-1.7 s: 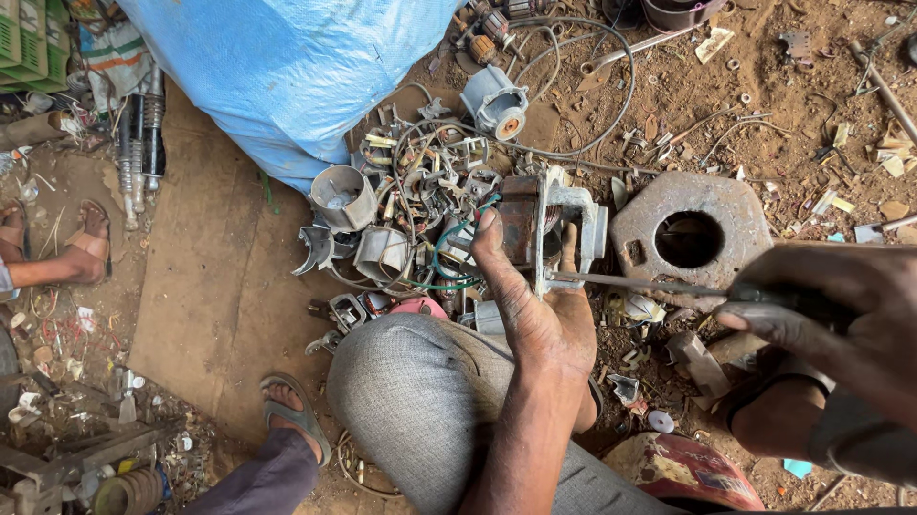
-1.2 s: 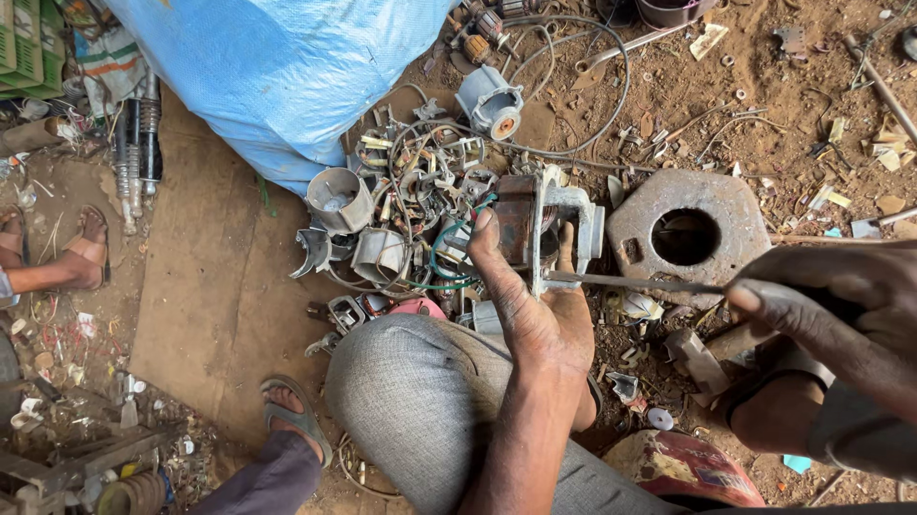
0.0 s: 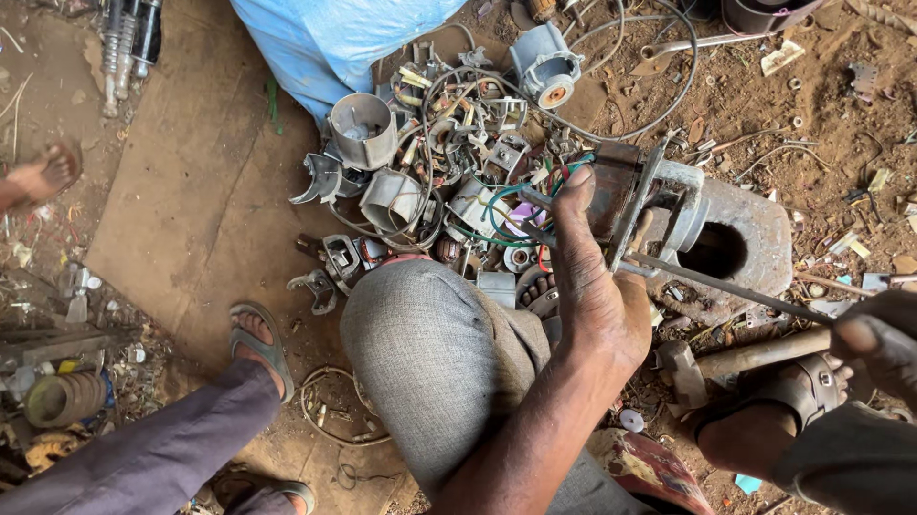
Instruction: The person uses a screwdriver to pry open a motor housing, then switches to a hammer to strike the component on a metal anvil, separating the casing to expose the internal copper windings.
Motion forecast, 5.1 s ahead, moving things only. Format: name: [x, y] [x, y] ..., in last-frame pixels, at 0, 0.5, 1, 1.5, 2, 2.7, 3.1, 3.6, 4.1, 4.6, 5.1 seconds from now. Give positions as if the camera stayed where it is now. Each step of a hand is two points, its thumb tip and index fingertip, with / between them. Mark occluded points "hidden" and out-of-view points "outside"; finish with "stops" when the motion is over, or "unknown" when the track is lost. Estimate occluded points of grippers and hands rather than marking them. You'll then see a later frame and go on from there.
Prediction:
long screwdriver with dark green handle: [788, 308] [777, 306] [790, 302] [774, 314] [784, 322] [781, 322] [763, 339] [744, 350] stops
left hand: [574, 185]/[590, 166] [572, 183]/[591, 171] [576, 187]/[587, 167] [584, 193]/[595, 172] [573, 191]/[592, 172] [569, 193]/[588, 174] [557, 194]/[579, 179] [554, 193]/[582, 178] [550, 192]/[574, 174] stops
right hand: [820, 399]/[835, 365] [804, 408]/[821, 338] [798, 401]/[822, 321] [762, 437]/[795, 309] [789, 438]/[799, 336] [788, 409]/[791, 336] [778, 402]/[776, 344] [755, 375]/[756, 353] [765, 377]/[762, 356] stops

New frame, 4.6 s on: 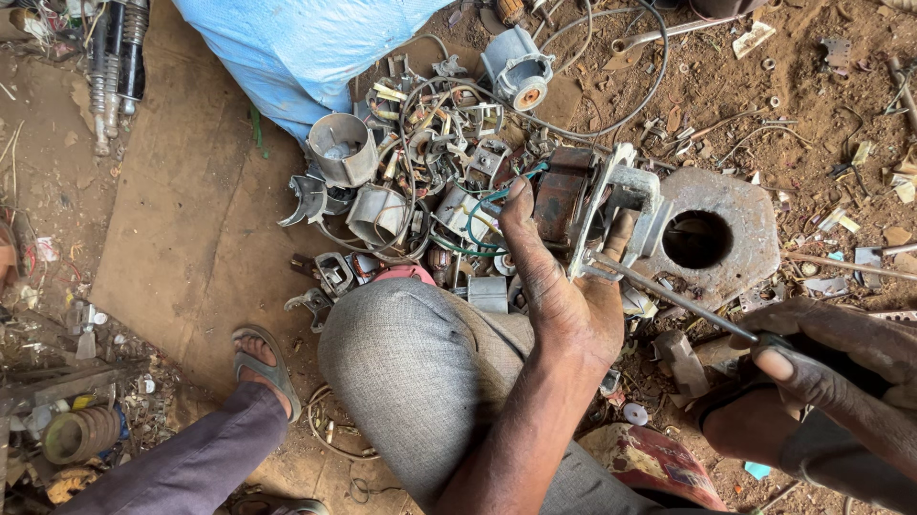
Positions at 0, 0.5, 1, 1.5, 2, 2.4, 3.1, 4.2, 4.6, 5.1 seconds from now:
long screwdriver with dark green handle: [736, 329] [734, 332] [740, 328] [742, 326] [744, 325] [750, 283] [765, 291] [747, 315] [744, 337] [733, 345]
rusty motor stator with copper windings and wires: [563, 195] [561, 196] [562, 194] [561, 196] [564, 196] [564, 198] [583, 208] [561, 206] stops
grey cast metal motor end bracket: [619, 207] [617, 208] [614, 204] [611, 206] [613, 206] [611, 210] [629, 220] [611, 220] stops
left hand: [514, 202]/[541, 176] [510, 197]/[544, 171] [516, 197]/[536, 170] [517, 197]/[540, 173] [521, 202]/[534, 180] [525, 202]/[551, 183] [540, 201]/[564, 188] [515, 211]/[532, 190] [513, 211]/[538, 188] [506, 206]/[535, 185]
right hand: [758, 363]/[754, 340] [757, 362]/[750, 346] [767, 364]/[755, 339] [772, 361]/[759, 340] [778, 359]/[767, 341] [791, 317]/[782, 301] [810, 322]/[801, 305] [807, 328]/[795, 354] [807, 327]/[780, 358] [794, 332]/[767, 363]

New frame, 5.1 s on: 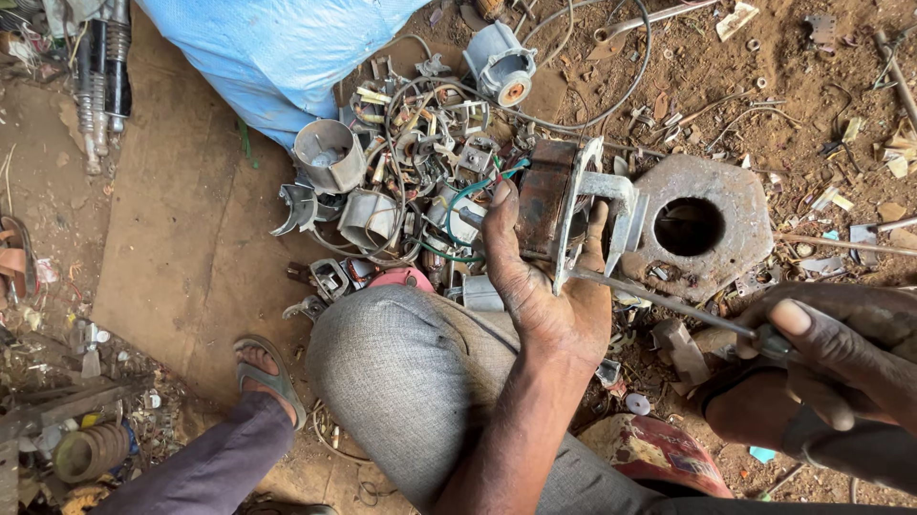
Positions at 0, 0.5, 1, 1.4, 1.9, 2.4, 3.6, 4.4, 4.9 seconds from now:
long screwdriver with dark green handle: [731, 326] [730, 326] [745, 294] [748, 282] [750, 286] [750, 285] [724, 289] [730, 282] [736, 277]
left hand: [492, 201]/[521, 178] [498, 206]/[523, 180] [501, 205]/[530, 184] [505, 209]/[526, 187] [504, 213]/[526, 184] [497, 212]/[516, 188] [483, 211]/[500, 182] [484, 207]/[503, 181] [481, 204]/[510, 177]
right hand: [791, 309]/[766, 342] [789, 306]/[765, 353] [788, 324]/[779, 286] [792, 309]/[787, 280] [785, 326]/[793, 309] [782, 313]/[800, 290] [752, 324]/[753, 295] [765, 327]/[788, 297] [768, 318]/[789, 281]

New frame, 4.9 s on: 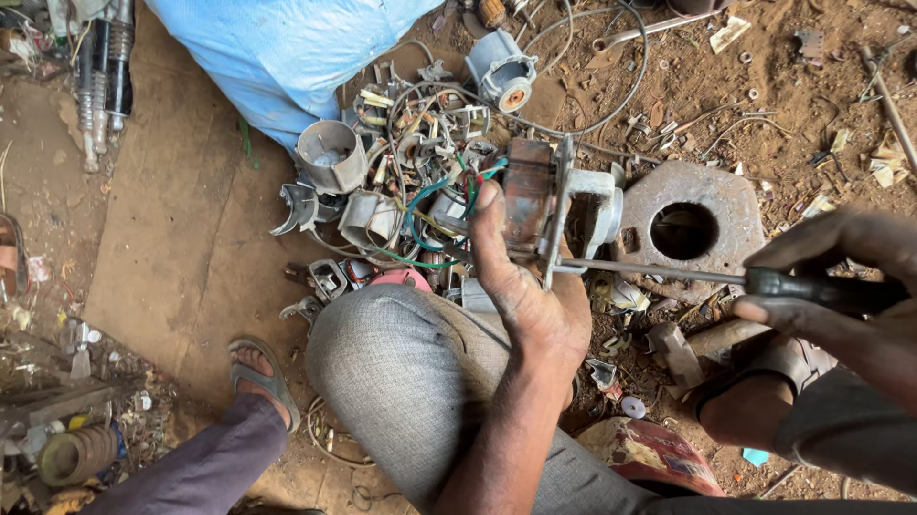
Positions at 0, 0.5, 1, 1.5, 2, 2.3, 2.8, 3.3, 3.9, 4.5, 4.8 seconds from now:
long screwdriver with dark green handle: [728, 279] [731, 280] [725, 289] [725, 289] [724, 295] [726, 286] [720, 288] [721, 283] [722, 297] [662, 263] [625, 258]
rusty motor stator with copper windings and wires: [529, 196] [537, 196] [531, 193] [530, 192] [530, 191] [536, 192] [529, 197] [529, 197] [534, 198] [471, 193] [444, 201]
grey cast metal motor end bracket: [577, 209] [588, 209] [582, 207] [582, 206] [583, 204] [587, 207] [581, 210] [581, 209] [586, 211] [525, 194] [493, 200]
left hand: [479, 201]/[508, 176] [488, 204]/[512, 172] [479, 203]/[506, 172] [480, 201]/[502, 172] [480, 201]/[503, 170] [485, 203]/[512, 172] [479, 206]/[504, 175] [476, 202]/[503, 174] [483, 201]/[508, 178] [422, 196]/[448, 171] [397, 199]/[437, 173]
right hand: [759, 319]/[779, 283] [781, 310]/[768, 276] [757, 313]/[748, 300] [770, 329]/[768, 312] [767, 330]/[762, 314] [761, 328]/[767, 286] [765, 329]/[770, 290] [770, 317]/[772, 285] [756, 295]/[726, 294] [691, 294]/[700, 282] [636, 276]/[663, 264]

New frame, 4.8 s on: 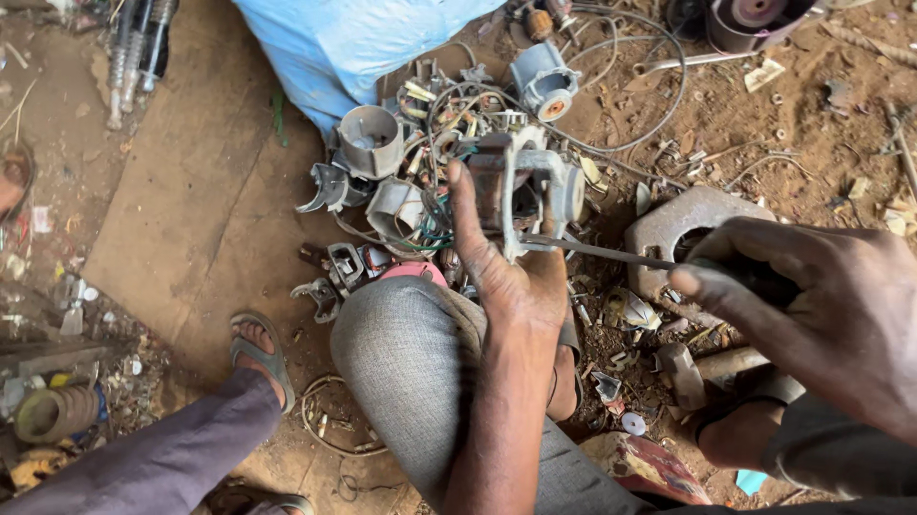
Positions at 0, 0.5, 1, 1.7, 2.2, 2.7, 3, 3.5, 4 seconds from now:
long screwdriver with dark green handle: [662, 263] [679, 265] [749, 258] [683, 313] [672, 331] [705, 349] [713, 351] [728, 354] [775, 354]
rusty motor stator with copper windings and wires: [491, 183] [506, 179] [532, 198] [619, 204] [580, 202] [522, 199] [558, 212] [609, 232] [584, 237]
grey cast metal motor end bracket: [540, 189] [556, 189] [583, 210] [709, 234] [682, 241] [598, 238] [646, 271] [703, 305] [802, 313]
left hand: [448, 174]/[485, 155] [464, 173]/[496, 158] [492, 186]/[512, 171] [579, 182]/[620, 178] [525, 182]/[606, 177] [468, 193]/[523, 174] [509, 193]/[579, 181] [562, 219]/[601, 196] [530, 219]/[602, 194]
right hand: [674, 280]/[697, 274] [697, 291]/[712, 285] [732, 304]/[728, 277] [697, 331]/[696, 275] [691, 352]/[674, 287] [762, 362]/[740, 297] [765, 351]/[754, 277] [720, 377]/[697, 309] [796, 361]/[775, 325]

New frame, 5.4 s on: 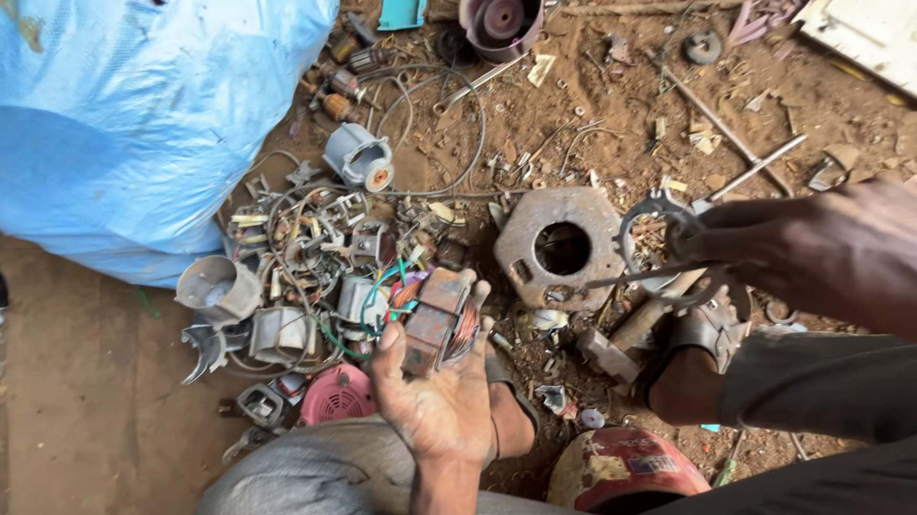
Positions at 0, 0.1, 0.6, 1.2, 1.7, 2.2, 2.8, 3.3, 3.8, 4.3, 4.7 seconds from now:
long screwdriver with dark green handle: [673, 272] [666, 281] [719, 250] [702, 220] hidden hidden hidden hidden hidden [843, 309] [843, 309]
rusty motor stator with copper windings and wires: [440, 320] [445, 321] [299, 366] [379, 331] [522, 321] [542, 300] [586, 275] [578, 284] [590, 228] [556, 224] [543, 232]
grey cast metal motor end bracket: [671, 250] [667, 257] hidden hidden [446, 271] stops
hammer with wooden handle: [639, 326] [639, 326] [639, 326] [639, 326] [639, 326] [639, 326] [639, 326] [639, 326] [639, 326] [658, 318] [641, 379]
left hand: [386, 335]/[434, 280] [395, 329]/[434, 279] [213, 391]/[274, 309] [316, 348]/[351, 312] [481, 309]/[502, 288] [500, 289]/[517, 273] [560, 265]/[573, 253] [582, 267]/[575, 270] [603, 247]/[588, 185] [573, 249]/[555, 182] [565, 258]/[535, 189]
right hand: [749, 266]/[702, 249] [726, 291]/[684, 272] [685, 272]/[657, 239] [706, 242]/[695, 218] [889, 271]/[892, 253] [783, 305]/[745, 251] [798, 306]/[760, 251] [795, 282]/[762, 234] [726, 279]/[694, 251] [681, 316]/[661, 294] [685, 386]/[645, 372]

